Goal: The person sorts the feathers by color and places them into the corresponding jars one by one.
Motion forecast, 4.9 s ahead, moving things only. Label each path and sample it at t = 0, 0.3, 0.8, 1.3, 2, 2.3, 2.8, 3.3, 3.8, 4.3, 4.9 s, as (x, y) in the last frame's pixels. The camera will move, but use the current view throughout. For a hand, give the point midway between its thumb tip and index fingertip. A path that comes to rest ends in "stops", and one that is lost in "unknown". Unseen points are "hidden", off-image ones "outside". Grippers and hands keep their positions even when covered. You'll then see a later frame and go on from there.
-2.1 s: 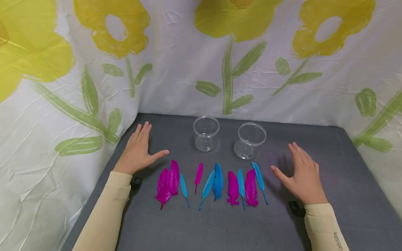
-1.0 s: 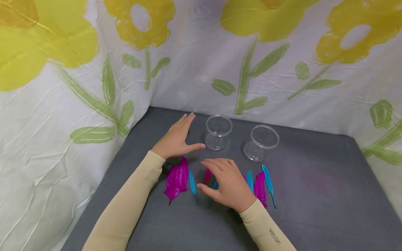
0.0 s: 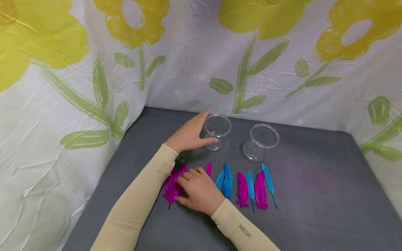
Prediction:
clear plastic jar: (217, 132) (217, 132) (217, 132) (217, 132) (217, 132) (217, 132) (217, 133) (210, 136) (203, 140) (202, 143) (201, 143)
broad magenta feather: (171, 188) (171, 188) (171, 188) (171, 188) (171, 183) (173, 183) (186, 185) (196, 179) (212, 158) (214, 136) (202, 138)
left hand: (210, 125) (212, 126) (212, 125) (211, 125) (212, 125) (212, 125) (211, 125) (205, 128) (200, 134) (198, 137) (199, 139)
right hand: (173, 190) (175, 189) (174, 190) (166, 200) (163, 202) (164, 207) (180, 208) (192, 201) (209, 176) (209, 150) (199, 134)

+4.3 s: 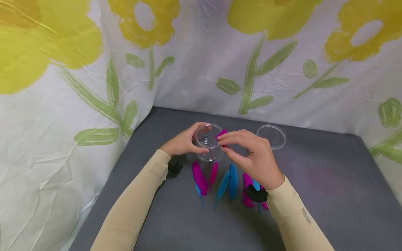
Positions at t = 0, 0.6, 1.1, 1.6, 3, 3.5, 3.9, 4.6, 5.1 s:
broad magenta feather: (222, 135) (209, 137) (212, 137) (208, 150) stops
long magenta feather: (200, 178) (200, 178) (200, 178) (200, 178) (199, 176) (196, 178) (201, 174) (220, 161) (227, 144)
right hand: (217, 149) (207, 133) (205, 135) (206, 146) (198, 189) (202, 187) (208, 182) (226, 166) (234, 149)

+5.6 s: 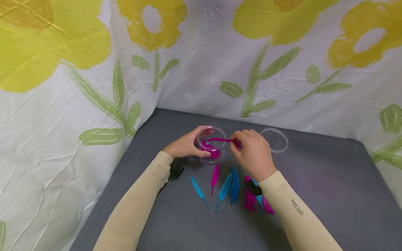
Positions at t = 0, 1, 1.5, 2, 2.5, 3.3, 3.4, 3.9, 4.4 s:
long magenta feather: (223, 140) (211, 144) (215, 146) (214, 142) (210, 148) stops
right hand: (229, 143) (211, 140) (219, 141) (211, 135) (209, 133) (212, 175) (211, 179) (208, 187) (208, 189)

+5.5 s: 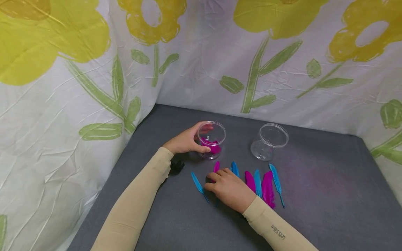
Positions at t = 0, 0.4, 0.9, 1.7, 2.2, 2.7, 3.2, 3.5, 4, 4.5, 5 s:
small slim pink feather: (217, 168) (215, 167) (222, 161) (223, 144) (219, 137) (213, 134) (209, 133) (208, 138) (211, 145) hidden hidden
right hand: (206, 188) (206, 184) (218, 167) (224, 146) (221, 136) (214, 133) (210, 132) (208, 135) (212, 138) (230, 152) (244, 190)

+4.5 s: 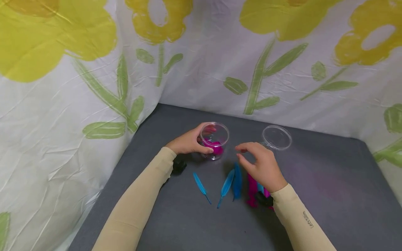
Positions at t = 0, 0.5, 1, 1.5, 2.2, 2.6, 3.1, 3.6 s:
ragged magenta feather: (252, 191) (252, 191) (252, 191) (255, 185) stops
right hand: (233, 154) (246, 192) (246, 202) stops

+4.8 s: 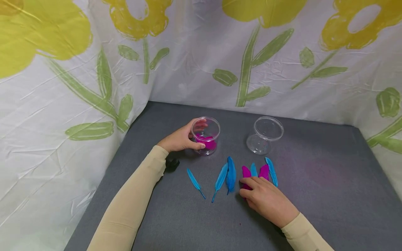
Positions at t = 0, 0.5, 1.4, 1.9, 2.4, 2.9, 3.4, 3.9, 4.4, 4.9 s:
ragged magenta feather: (246, 176) (246, 177) (241, 182) (233, 173) (225, 159) (211, 140) (211, 127) (207, 127) (205, 139) (205, 139)
right hand: (240, 196) (240, 194) (238, 185) (232, 175) (222, 162) (212, 141) (211, 128) (207, 127) (204, 124) (206, 127)

